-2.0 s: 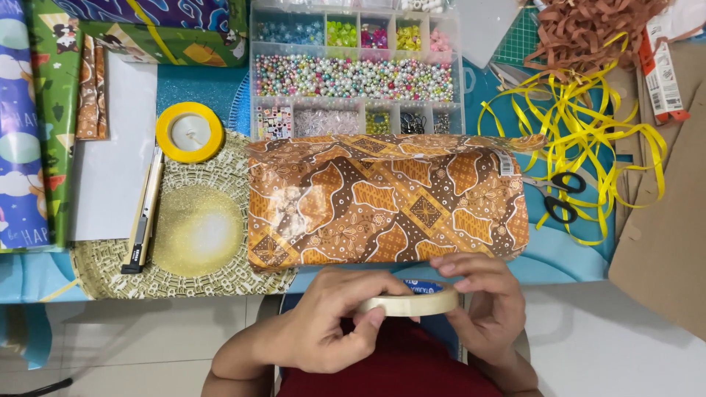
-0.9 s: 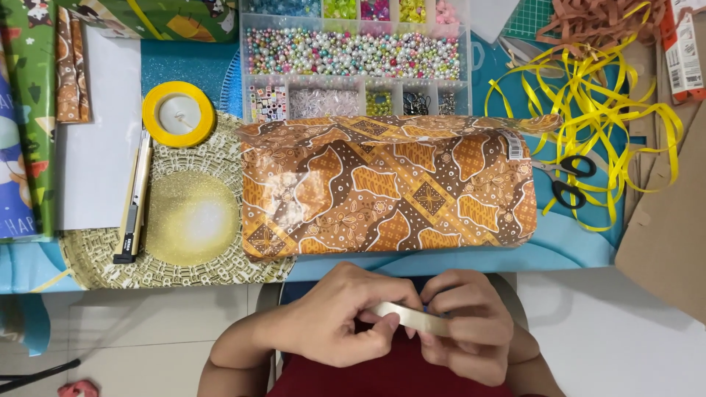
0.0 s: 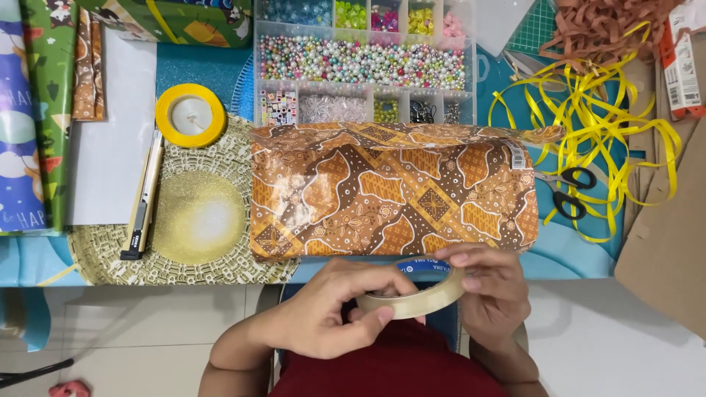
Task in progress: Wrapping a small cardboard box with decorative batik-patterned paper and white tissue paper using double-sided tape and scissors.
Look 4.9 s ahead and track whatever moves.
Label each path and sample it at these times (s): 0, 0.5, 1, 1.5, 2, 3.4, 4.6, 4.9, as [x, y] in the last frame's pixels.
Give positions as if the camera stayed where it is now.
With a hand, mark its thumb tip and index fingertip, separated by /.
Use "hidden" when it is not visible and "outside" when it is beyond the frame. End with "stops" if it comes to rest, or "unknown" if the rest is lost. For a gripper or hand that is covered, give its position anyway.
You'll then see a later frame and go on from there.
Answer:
clear tape roll: [410, 288] [407, 289] [406, 289] [409, 284] [406, 285] [420, 296] [430, 297] [432, 299]
left hand: [394, 310]/[411, 315] [399, 310]/[432, 307] [399, 313]/[402, 334] [405, 310]/[420, 323] [405, 304]/[412, 328] [431, 316]/[426, 259] [435, 297]/[437, 264] [434, 301]/[435, 265]
right hand: [457, 278]/[464, 281] [460, 284]/[462, 269] [457, 281]/[463, 288] [454, 304]/[464, 288] [459, 281]/[454, 283] [433, 329]/[444, 333] [440, 307]/[454, 331] [439, 313]/[471, 299]

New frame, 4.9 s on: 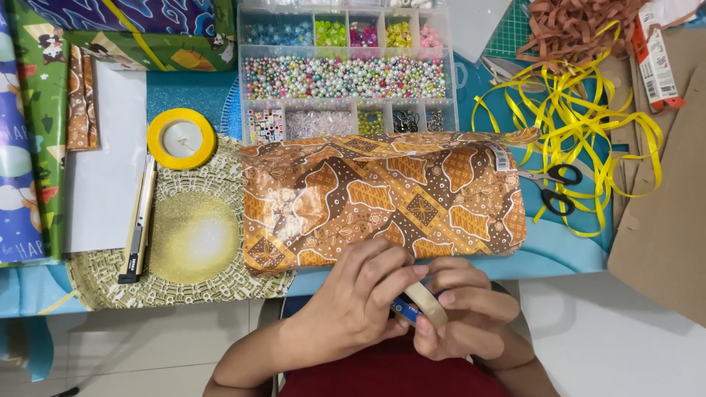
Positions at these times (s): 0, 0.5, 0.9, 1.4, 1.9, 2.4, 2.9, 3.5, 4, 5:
clear tape roll: [417, 302] [416, 304] [414, 300] [414, 298] [407, 306] [406, 301] [406, 349] [382, 318] [383, 316] [393, 324]
black-handled scissors: [547, 183] [547, 183] [547, 183] [547, 183] [547, 183] [547, 183] [547, 183] [557, 179] [551, 188] [508, 303]
left hand: [420, 304]/[416, 269] [410, 300]/[418, 272] [403, 294]/[415, 266] [400, 291]/[417, 265] [391, 308]/[409, 264] [398, 320]/[411, 251] outside/[441, 284] [395, 351]/[404, 280] [376, 296]/[405, 277] [402, 383]/[424, 264]
right hand: [424, 315]/[455, 300] [432, 319]/[447, 329] [424, 312]/[450, 329] [426, 306]/[437, 329] [438, 317]/[425, 287] [437, 296]/[430, 287] [464, 289]/[453, 290] [558, 199]/[554, 171] [551, 218]/[554, 182] [520, 354]/[494, 291]

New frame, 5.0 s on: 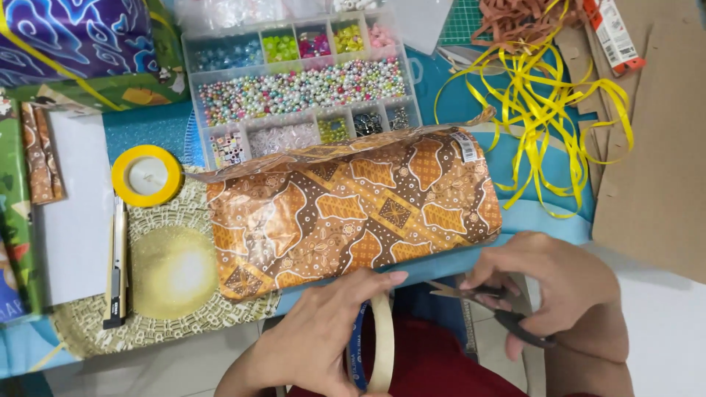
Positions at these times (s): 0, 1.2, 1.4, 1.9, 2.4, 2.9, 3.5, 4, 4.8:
clear tape roll: [371, 344] [408, 340] [434, 335] [519, 179] stops
black-handled scissors: [485, 304] [443, 287] [457, 279] [545, 148] [533, 148] stops
left hand: outside/[396, 277] outside/[395, 274] outside/[430, 265] [421, 338]/[391, 245] [430, 310]/[418, 242] [425, 297]/[414, 251] [405, 311]/[379, 243] [392, 271]/[370, 225] [374, 253]/[360, 225]
right hand: [504, 353]/[473, 291] [425, 319]/[432, 273] [429, 297]/[449, 273] [545, 168]/[565, 135] [501, 193]/[494, 187] [420, 260]/[416, 253] [435, 263]/[425, 258] [400, 204]/[424, 167] [378, 222]/[387, 214]

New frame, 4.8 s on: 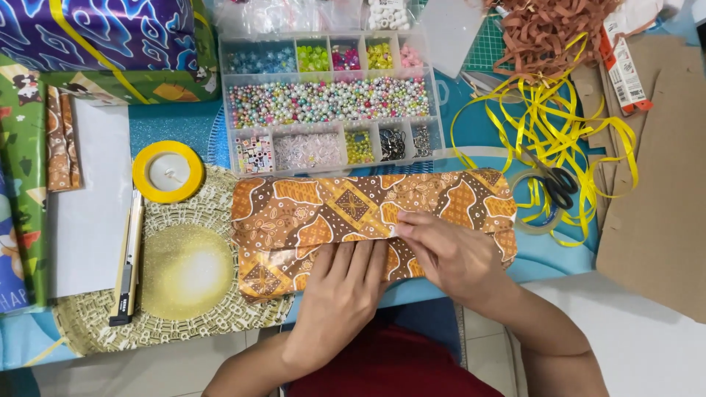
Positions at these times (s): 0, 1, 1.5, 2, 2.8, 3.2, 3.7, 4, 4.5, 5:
left hand: [393, 265]/[380, 236] [409, 285]/[386, 244] [400, 282]/[363, 247] [399, 279]/[362, 245] [385, 276]/[364, 252] stops
right hand: [400, 235]/[413, 228] [404, 246]/[398, 230] [388, 233]/[390, 228] [378, 231]/[381, 226] [383, 235]/[388, 232] [379, 232]/[385, 229] [370, 226]/[377, 224] [370, 226]/[375, 223] [368, 225]/[378, 181] [392, 248]/[369, 232]

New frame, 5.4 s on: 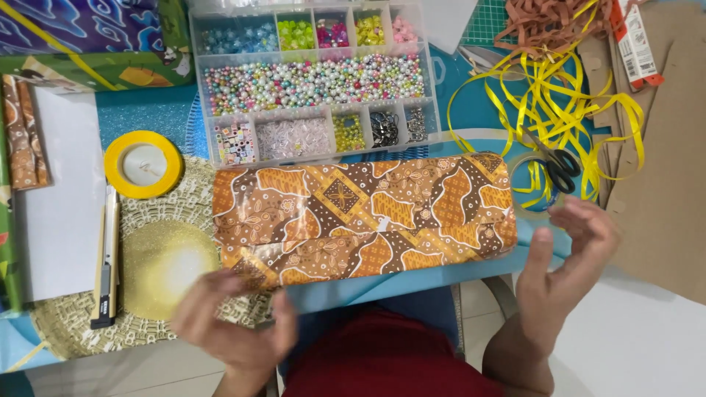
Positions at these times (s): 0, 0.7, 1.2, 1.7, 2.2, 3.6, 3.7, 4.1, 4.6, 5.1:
box in brown batik wrapping paper: [365, 219] [333, 232] [327, 230] [323, 226] [311, 229] [325, 225] [326, 225] [317, 225] [316, 226] [321, 222]
left hand: [281, 291]/[227, 287] [186, 266]/[149, 267] [394, 308]/[352, 244] [414, 302]/[411, 199] [421, 302]/[420, 206] [422, 277]/[439, 210] [418, 275]/[432, 211] [416, 271]/[429, 214] [432, 267]/[420, 230] [410, 270]/[421, 229]
right hand: [548, 227]/[572, 210] [471, 199]/[488, 184] [476, 192]/[503, 169] [444, 196]/[458, 179] [424, 197]/[432, 184] [519, 220]/[531, 201] [442, 295]/[454, 221] [406, 274]/[416, 222] [412, 279]/[408, 225] [424, 296]/[425, 222]

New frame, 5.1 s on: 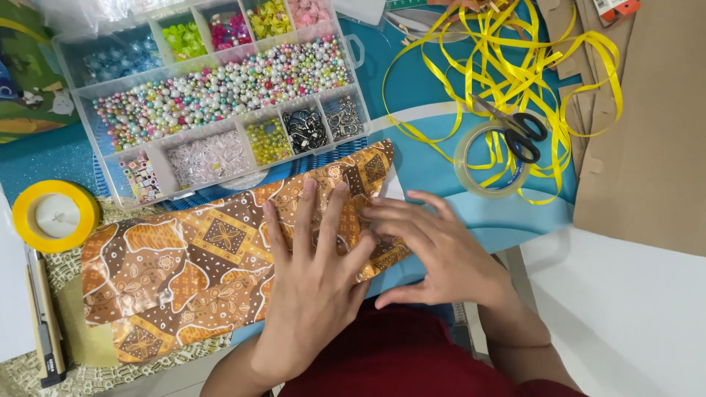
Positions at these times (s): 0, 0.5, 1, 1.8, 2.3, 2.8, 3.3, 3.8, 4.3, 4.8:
left hand: [364, 279]/[363, 238] [398, 275]/[358, 237] [384, 270]/[358, 247] [384, 268]/[363, 243] [378, 303]/[363, 229] [385, 289]/[358, 242] [391, 279]/[359, 241] [393, 276]/[371, 217] [370, 260]/[358, 199] [373, 255]/[361, 206]
right hand: [374, 309]/[368, 228] [376, 268]/[357, 229] [380, 268]/[381, 260] [384, 215]/[386, 221] [368, 278]/[379, 264] [380, 266]/[383, 249] [387, 216]/[388, 219] [372, 200]/[373, 208] [371, 198]/[367, 206] [369, 211]/[375, 209]

